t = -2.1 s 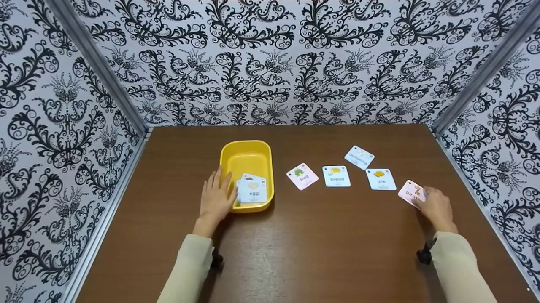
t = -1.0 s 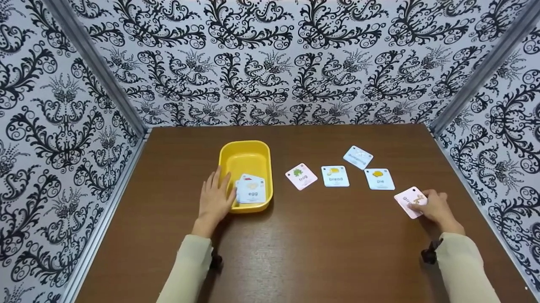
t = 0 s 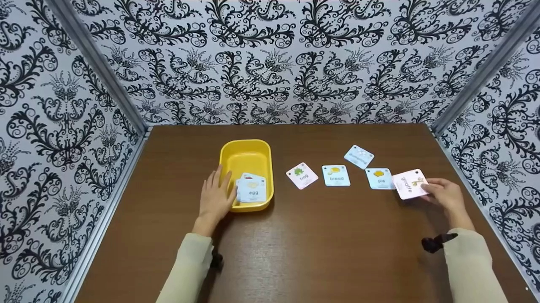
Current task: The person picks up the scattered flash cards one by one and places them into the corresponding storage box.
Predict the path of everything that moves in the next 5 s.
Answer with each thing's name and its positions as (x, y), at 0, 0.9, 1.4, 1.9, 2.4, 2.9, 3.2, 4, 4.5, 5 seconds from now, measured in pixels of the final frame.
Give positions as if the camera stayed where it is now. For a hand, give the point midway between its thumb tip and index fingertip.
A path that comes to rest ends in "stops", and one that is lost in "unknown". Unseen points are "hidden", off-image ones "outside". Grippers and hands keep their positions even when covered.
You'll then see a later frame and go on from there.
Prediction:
pink giraffe flash card: (411, 184) (373, 169) (335, 165) (292, 166) (265, 175) (259, 184) (260, 186) (257, 185) (248, 193) (248, 193)
right hand: (423, 186) (386, 170) (347, 163) (304, 166) (274, 174) (265, 180) (268, 177) (266, 176) (275, 175) (299, 175)

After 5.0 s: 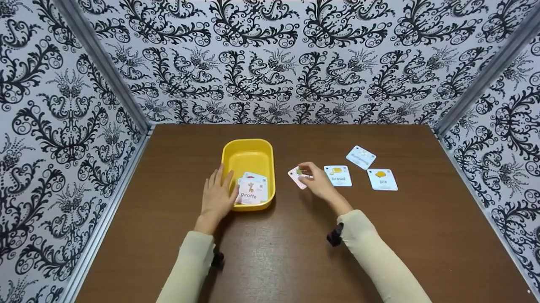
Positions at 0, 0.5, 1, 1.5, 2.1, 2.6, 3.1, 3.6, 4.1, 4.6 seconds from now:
blue pie flash card: (382, 179) (382, 179) (382, 179) (382, 179) (381, 178) (380, 179) (376, 185) (369, 180) (348, 177) (323, 175)
right hand: (301, 174) (327, 176) (352, 177) (376, 177) (388, 185) (389, 187) (392, 184) (383, 181) (363, 179) (338, 177)

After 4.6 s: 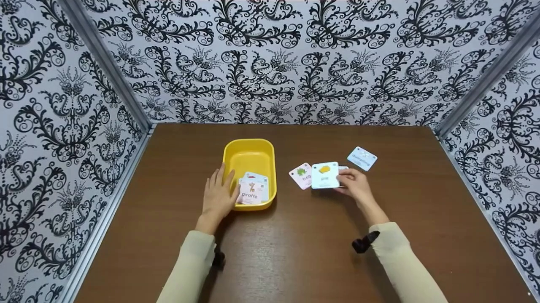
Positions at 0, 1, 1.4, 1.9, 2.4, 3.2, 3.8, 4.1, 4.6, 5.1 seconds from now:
blue pie flash card: (325, 175) (273, 177) (264, 180) (262, 186) (262, 187) (254, 191) stops
right hand: (339, 178) (285, 178) (276, 181) (272, 180) (275, 180) (305, 176) (333, 174) (343, 176) (342, 181) (345, 181)

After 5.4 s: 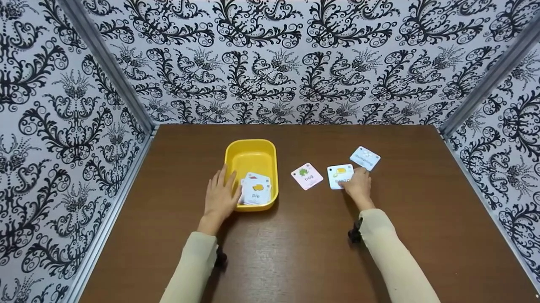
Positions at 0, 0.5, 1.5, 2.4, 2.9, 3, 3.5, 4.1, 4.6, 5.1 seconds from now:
blue bread flash card: (341, 177) (338, 179) (314, 173) (277, 174) (265, 181) (264, 182) (264, 186) (258, 192) stops
right hand: (350, 180) (353, 178) (329, 172) (291, 172) (278, 177) (277, 178) (274, 181) (275, 180) (285, 179) (297, 178)

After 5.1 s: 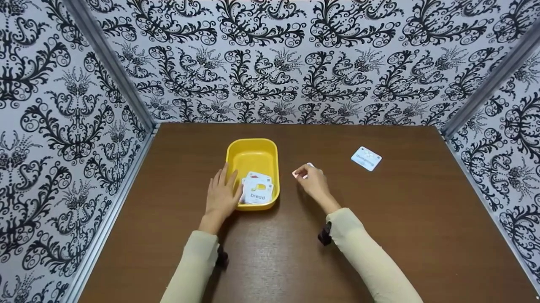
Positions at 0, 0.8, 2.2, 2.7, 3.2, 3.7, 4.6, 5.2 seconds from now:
pink frog flash card: (303, 171) (306, 176) (308, 178) (306, 179) (298, 171) (289, 166) (265, 179) (267, 186)
right hand: (298, 177) (313, 176) (319, 181) (320, 181) (313, 175) (303, 171) (279, 181) (275, 183)

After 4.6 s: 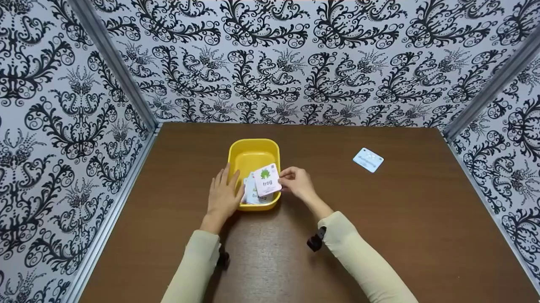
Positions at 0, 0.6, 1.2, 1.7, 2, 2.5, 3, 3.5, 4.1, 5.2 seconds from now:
pink frog flash card: (267, 179) (269, 187) (257, 192) stops
blue dumpling flash card: (368, 160) (368, 160) (368, 160) (368, 160) (368, 160) (368, 160) (367, 158) (367, 159) (367, 165) (368, 174)
right hand: (281, 182) (277, 183) (281, 181) (291, 179) (304, 175) (338, 171) (372, 165) (376, 165) (374, 173) (377, 174)

